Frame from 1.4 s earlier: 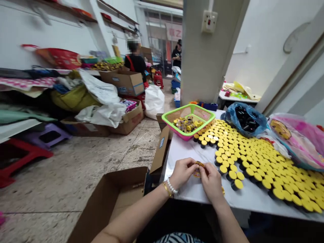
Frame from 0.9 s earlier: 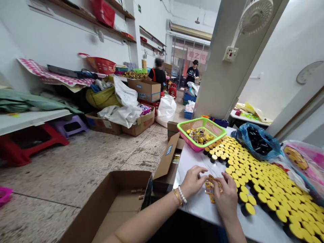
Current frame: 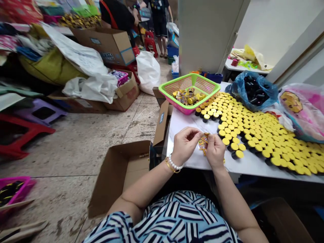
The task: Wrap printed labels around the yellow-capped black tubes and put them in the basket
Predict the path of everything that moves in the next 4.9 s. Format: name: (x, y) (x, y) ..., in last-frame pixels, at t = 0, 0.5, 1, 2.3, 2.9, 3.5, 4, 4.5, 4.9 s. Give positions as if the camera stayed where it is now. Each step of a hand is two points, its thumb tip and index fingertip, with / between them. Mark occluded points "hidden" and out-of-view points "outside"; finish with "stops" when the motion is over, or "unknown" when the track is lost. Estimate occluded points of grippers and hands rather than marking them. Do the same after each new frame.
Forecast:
yellow-capped black tube: (238, 155) (238, 155) (238, 155) (216, 147) (217, 150) (209, 148) (204, 147) (204, 148) (207, 148)
yellow printed label sleeve: (205, 137) (202, 138) (199, 140) (207, 144) (208, 145) (204, 145) (202, 144) (203, 146) (207, 147)
left hand: (202, 134)/(201, 136) (201, 140)/(200, 140) (199, 141)/(197, 141) (207, 140)/(206, 145) (207, 146)/(205, 137) (207, 145)/(207, 142) (208, 146)/(208, 144) (208, 137)/(204, 145) (211, 136)/(208, 147)
right hand: (209, 136)/(208, 145) (203, 141)/(202, 143) (204, 144)/(203, 145) (219, 149)/(222, 143) (216, 153)/(222, 146) (210, 152)/(213, 143) (209, 152)/(211, 141) (206, 149)/(208, 141) (210, 149)/(211, 144)

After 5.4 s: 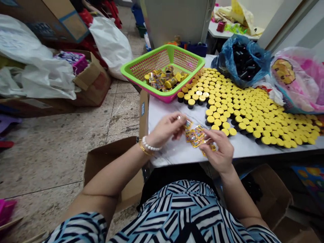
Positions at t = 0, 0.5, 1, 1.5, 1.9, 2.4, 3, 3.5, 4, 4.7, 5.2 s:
yellow-capped black tube: (215, 128) (215, 128) (215, 128) (215, 128) (215, 128) (215, 128) (215, 129) (204, 138) (203, 137) (198, 142) (195, 146)
yellow printed label sleeve: hidden (190, 135) (192, 136) (194, 140) (196, 144) (192, 146) (186, 143) (190, 138) (192, 138) (188, 143) (191, 145)
left hand: (188, 114)/(187, 120) (183, 107)/(180, 99) (191, 131)/(189, 128) (192, 139)/(192, 139) (184, 142)/(185, 143) (189, 150)/(188, 149) (184, 141)/(184, 143) (188, 137)/(188, 138) (189, 134)/(191, 137) (195, 149)/(195, 138) (197, 152)/(199, 139)
right hand: (201, 145)/(206, 130) (211, 132)/(215, 128) (213, 142)/(214, 140) (203, 148)/(203, 142) (198, 143)/(198, 147) (194, 148)/(194, 152) (209, 130)/(217, 129) (209, 138)/(207, 127) (200, 141)/(206, 130) (200, 147)/(203, 135) (201, 151)/(202, 143)

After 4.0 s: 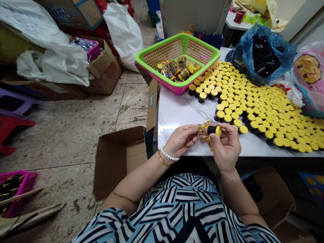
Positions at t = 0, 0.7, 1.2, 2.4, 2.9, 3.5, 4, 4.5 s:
yellow-capped black tube: (214, 131) (209, 136) (206, 139) (203, 136) (200, 137) (201, 132) stops
yellow printed label sleeve: (203, 131) (199, 135) (201, 138) (201, 135) (199, 135) (199, 131) stops
left hand: (201, 127)/(201, 131) (205, 141)/(206, 131) (208, 145)/(209, 133) (201, 129)/(202, 134) (202, 131)/(202, 134) (203, 135)/(203, 128) (202, 135)/(201, 128) (202, 133)/(199, 130)
right hand: (211, 135)/(217, 125) (210, 141)/(214, 129) (211, 145)/(213, 136) (207, 143)/(206, 134) (205, 141)/(205, 134) (204, 138)/(208, 131) (201, 136)/(204, 130) (203, 138)/(206, 130)

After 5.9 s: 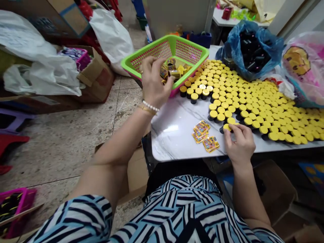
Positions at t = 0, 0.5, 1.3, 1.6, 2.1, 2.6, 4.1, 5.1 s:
yellow-capped black tube: (226, 128) (226, 128) (226, 128) (226, 128) (226, 128) (226, 128) (208, 133) (198, 139)
yellow printed label sleeve: (202, 127) (204, 129) (211, 133) (211, 137) (203, 142) (201, 141) (197, 132) (191, 137)
left hand: (176, 79)/(171, 68) (202, 125)/(204, 124) (208, 132)/(208, 131) (195, 136)/(194, 135) (200, 143)/(198, 142) (199, 143)/(197, 142) (195, 130)/(195, 133) (202, 142)/(201, 133)
right hand: (225, 130)/(230, 124) (220, 132)/(223, 123) (214, 140)/(212, 136) (211, 136)/(209, 139) (206, 138)/(207, 148) (205, 139)/(205, 148) (209, 137)/(211, 127) (202, 145)/(202, 132)

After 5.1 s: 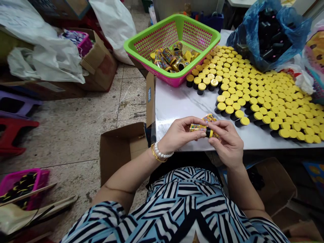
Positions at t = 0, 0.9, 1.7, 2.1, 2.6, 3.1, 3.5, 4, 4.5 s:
yellow-capped black tube: (205, 132) (202, 126) (205, 130) (205, 134) (200, 132) (167, 53) hidden hidden hidden
yellow printed label sleeve: (198, 129) (200, 126) (204, 130) (203, 134) (199, 130) (167, 53) hidden hidden hidden
yellow printed label sleeve: hidden hidden hidden hidden hidden hidden (210, 120) (212, 120) (195, 126)
left hand: (209, 135)/(208, 126) (208, 130)/(207, 120) (209, 133)/(209, 128) (205, 120)/(205, 129) (204, 122)/(200, 134) (182, 62)/(171, 54) (210, 121)/(212, 119) (210, 120)/(210, 121) (191, 128)/(192, 126)
right hand: (208, 138)/(210, 124) (208, 135)/(210, 125) (211, 134)/(212, 125) (205, 135)/(207, 128) (203, 134)/(205, 134) (234, 123)/(247, 113) (236, 122)/(242, 116) (222, 130)/(222, 127) (217, 134)/(216, 132)

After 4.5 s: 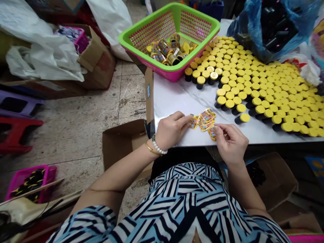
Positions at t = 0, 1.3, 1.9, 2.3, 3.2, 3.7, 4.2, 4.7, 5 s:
yellow-capped black tube: (242, 119) (242, 119) (242, 119) (242, 119) (224, 131) (208, 127) (207, 129) (205, 110) (197, 101)
yellow printed label sleeve: (193, 122) (182, 132) (193, 135) (194, 132) (193, 121) (195, 125) (196, 123) (201, 110) (194, 100)
left hand: (189, 124)/(190, 121) (184, 132)/(180, 122) (190, 137)/(188, 137) (195, 137)/(193, 136) (194, 123)/(187, 131) (197, 121)/(194, 127) (195, 120)/(194, 123) (201, 122)/(201, 101) (205, 108)/(206, 96)
right hand: (215, 128)/(215, 127) (201, 140)/(198, 136) (195, 141)/(196, 131) (202, 137)/(197, 136) (230, 136)/(226, 124) (208, 131)/(214, 122) (207, 134)/(214, 124) (207, 120)/(216, 106) (204, 110)/(206, 98)

